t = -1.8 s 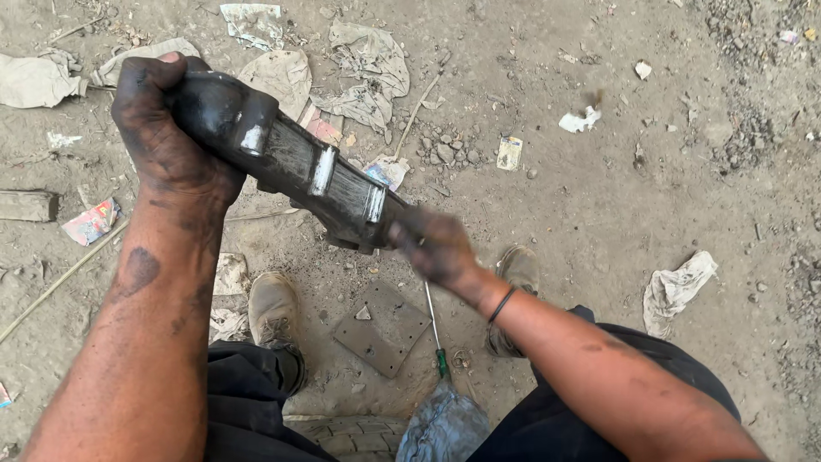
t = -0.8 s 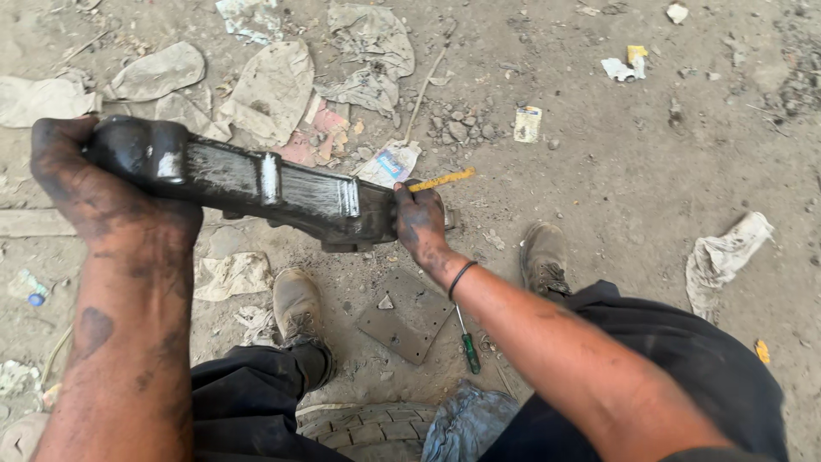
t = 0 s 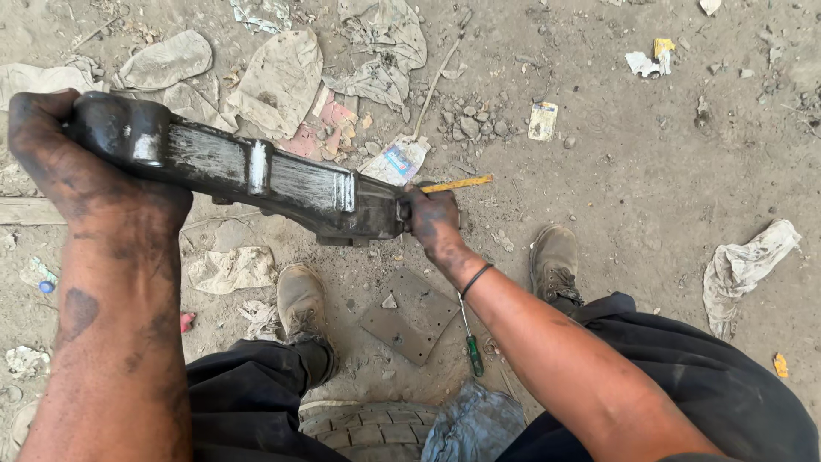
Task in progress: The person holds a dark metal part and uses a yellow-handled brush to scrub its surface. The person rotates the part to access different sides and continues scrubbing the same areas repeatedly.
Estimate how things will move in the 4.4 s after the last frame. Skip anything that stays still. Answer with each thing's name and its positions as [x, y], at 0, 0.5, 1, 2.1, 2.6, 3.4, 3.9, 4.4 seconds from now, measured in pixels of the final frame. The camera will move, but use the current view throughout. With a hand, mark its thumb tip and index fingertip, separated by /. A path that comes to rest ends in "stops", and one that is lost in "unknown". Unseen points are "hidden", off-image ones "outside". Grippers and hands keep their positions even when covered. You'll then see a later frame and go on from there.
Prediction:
dark metal engine cover: [244, 171] [246, 167] [243, 175] [230, 172] [234, 171] [228, 160] [223, 162] [218, 156]
thin yellow scraping tool: [445, 186] [427, 176] [433, 193] [433, 191] [426, 190] [408, 180] [415, 189] [428, 187]
left hand: [56, 91]/[81, 149] [62, 84]/[78, 145] [63, 92]/[75, 147] [46, 94]/[65, 154] [47, 88]/[68, 145] [41, 82]/[64, 143] [36, 82]/[59, 143] [32, 83]/[58, 143]
right hand: [399, 180]/[392, 199] [391, 182]/[385, 201] [389, 182]/[387, 199] [392, 187]/[386, 193] [386, 188]/[384, 207] [370, 190]/[367, 209] [377, 189]/[379, 206] [386, 186]/[381, 200]

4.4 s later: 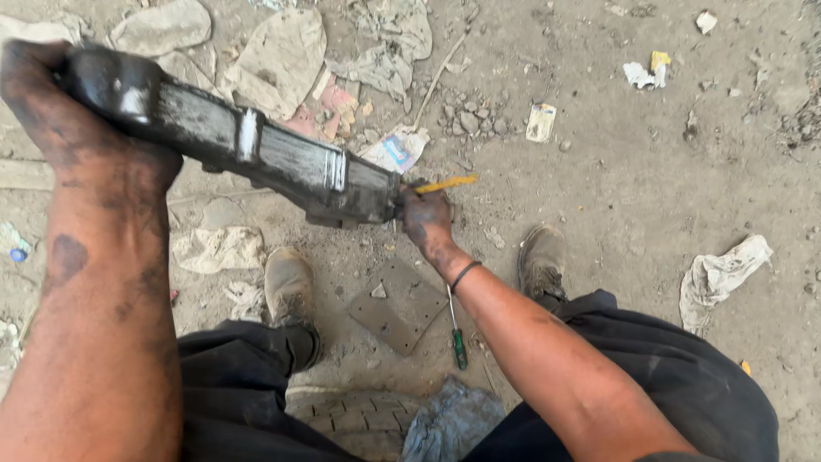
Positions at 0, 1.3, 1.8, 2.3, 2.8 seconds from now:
thin yellow scraping tool: [436, 186] [414, 196] [430, 210] [426, 206] [406, 201]
left hand: [49, 47]/[71, 112] [56, 39]/[66, 98] [65, 37]/[71, 93] [66, 39]/[69, 83] [59, 39]/[74, 86]
right hand: [394, 182]/[388, 196] [376, 200]/[371, 215] [388, 200]/[378, 217] [385, 196]/[378, 213] [363, 207]/[358, 224]

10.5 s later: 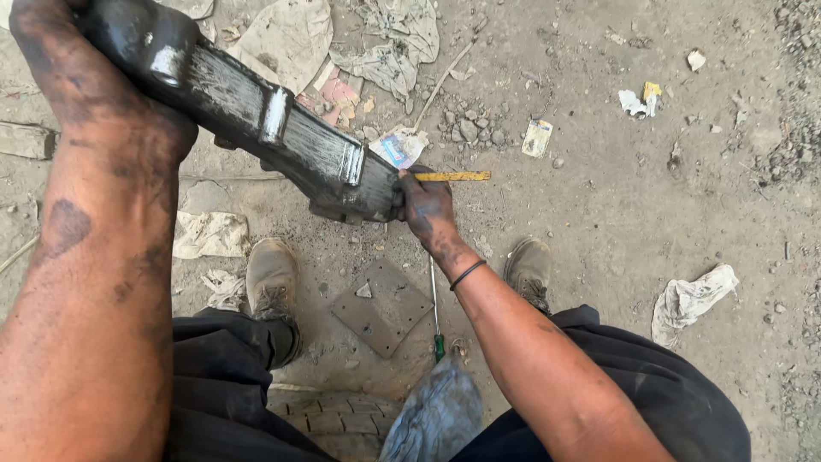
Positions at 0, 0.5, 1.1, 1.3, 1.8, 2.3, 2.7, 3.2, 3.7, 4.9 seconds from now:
thin yellow scraping tool: [441, 177] [437, 176] [443, 176] [431, 164] [438, 165] [432, 149] [437, 137] [449, 152] [438, 130] [441, 153]
left hand: outside/[90, 44] outside/[88, 41] outside/[96, 32] outside/[107, 27] outside/[99, 37] outside/[108, 25] outside/[117, 36] outside/[103, 33] outside/[116, 17] outside
right hand: [405, 176]/[396, 187] [403, 175]/[399, 195] [396, 166]/[389, 175] [389, 158]/[384, 174] [393, 155]/[390, 168] [389, 156]/[383, 172] [396, 153]/[392, 162] [405, 160]/[407, 172] [397, 142]/[389, 159] [401, 153]/[395, 167]

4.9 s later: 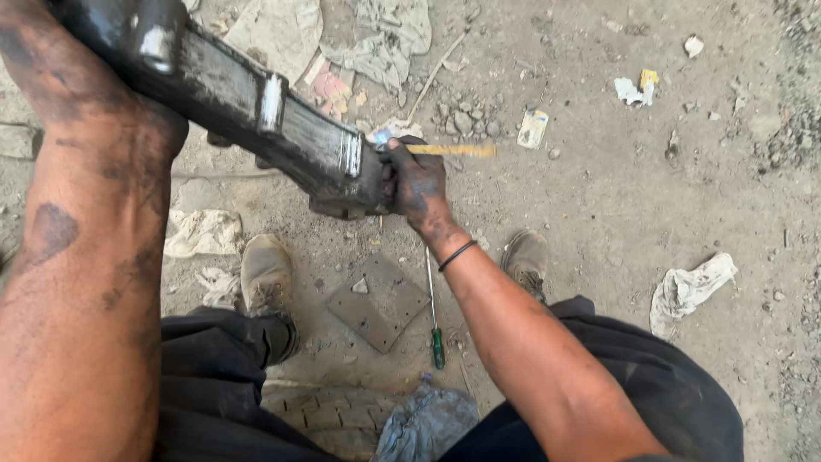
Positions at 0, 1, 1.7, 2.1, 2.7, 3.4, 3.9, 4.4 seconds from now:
dark metal engine cover: [254, 105] [261, 112] [259, 113] [258, 113] [249, 123] [261, 117] [263, 116] [284, 118]
thin yellow scraping tool: [437, 150] [434, 172] [430, 166] [425, 160] [410, 186] [406, 190] [409, 194] [409, 172]
left hand: outside outside outside outside/[98, 4] outside/[78, 44] outside/[88, 17] outside/[91, 1] outside/[121, 15]
right hand: [397, 150]/[391, 165] [394, 157]/[395, 187] [395, 146]/[394, 174] [389, 142]/[390, 159] [416, 205]/[407, 206] [399, 212]/[406, 223] [414, 225]/[409, 214] [410, 170]/[408, 177]

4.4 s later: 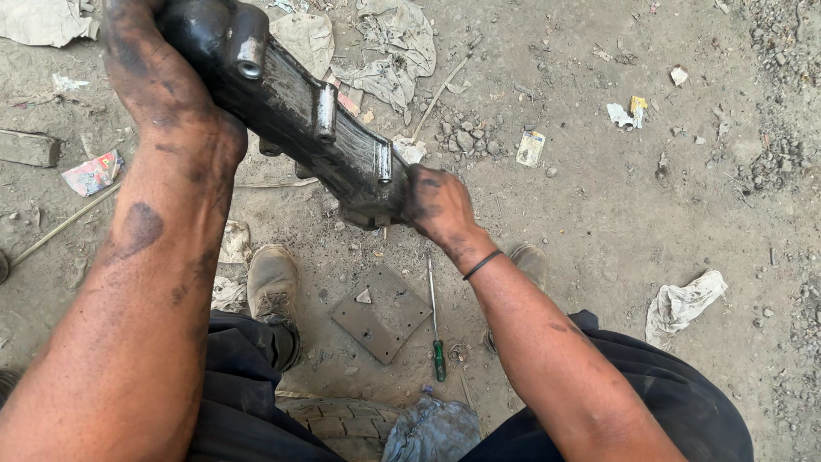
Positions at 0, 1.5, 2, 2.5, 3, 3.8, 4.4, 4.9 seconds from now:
dark metal engine cover: [304, 122] [291, 124] [294, 127] [294, 129] [290, 130] [293, 135] [293, 135] [286, 124]
thin yellow scraping tool: [410, 180] [414, 181] [414, 188] [420, 191] [415, 194] [420, 187] [422, 187] [422, 198]
left hand: outside/[164, 22] outside/[157, 23] outside/[168, 15] outside/[173, 16] outside/[175, 18] outside/[169, 17] [101, 2]/[179, 17] [92, 1]/[171, 18]
right hand: [411, 178]/[409, 184] [422, 186]/[426, 195] [440, 195]/[427, 190] [425, 193]/[427, 189] [437, 199]/[420, 196] [441, 197]/[437, 210] [436, 194]/[429, 201] [436, 199]/[431, 205]

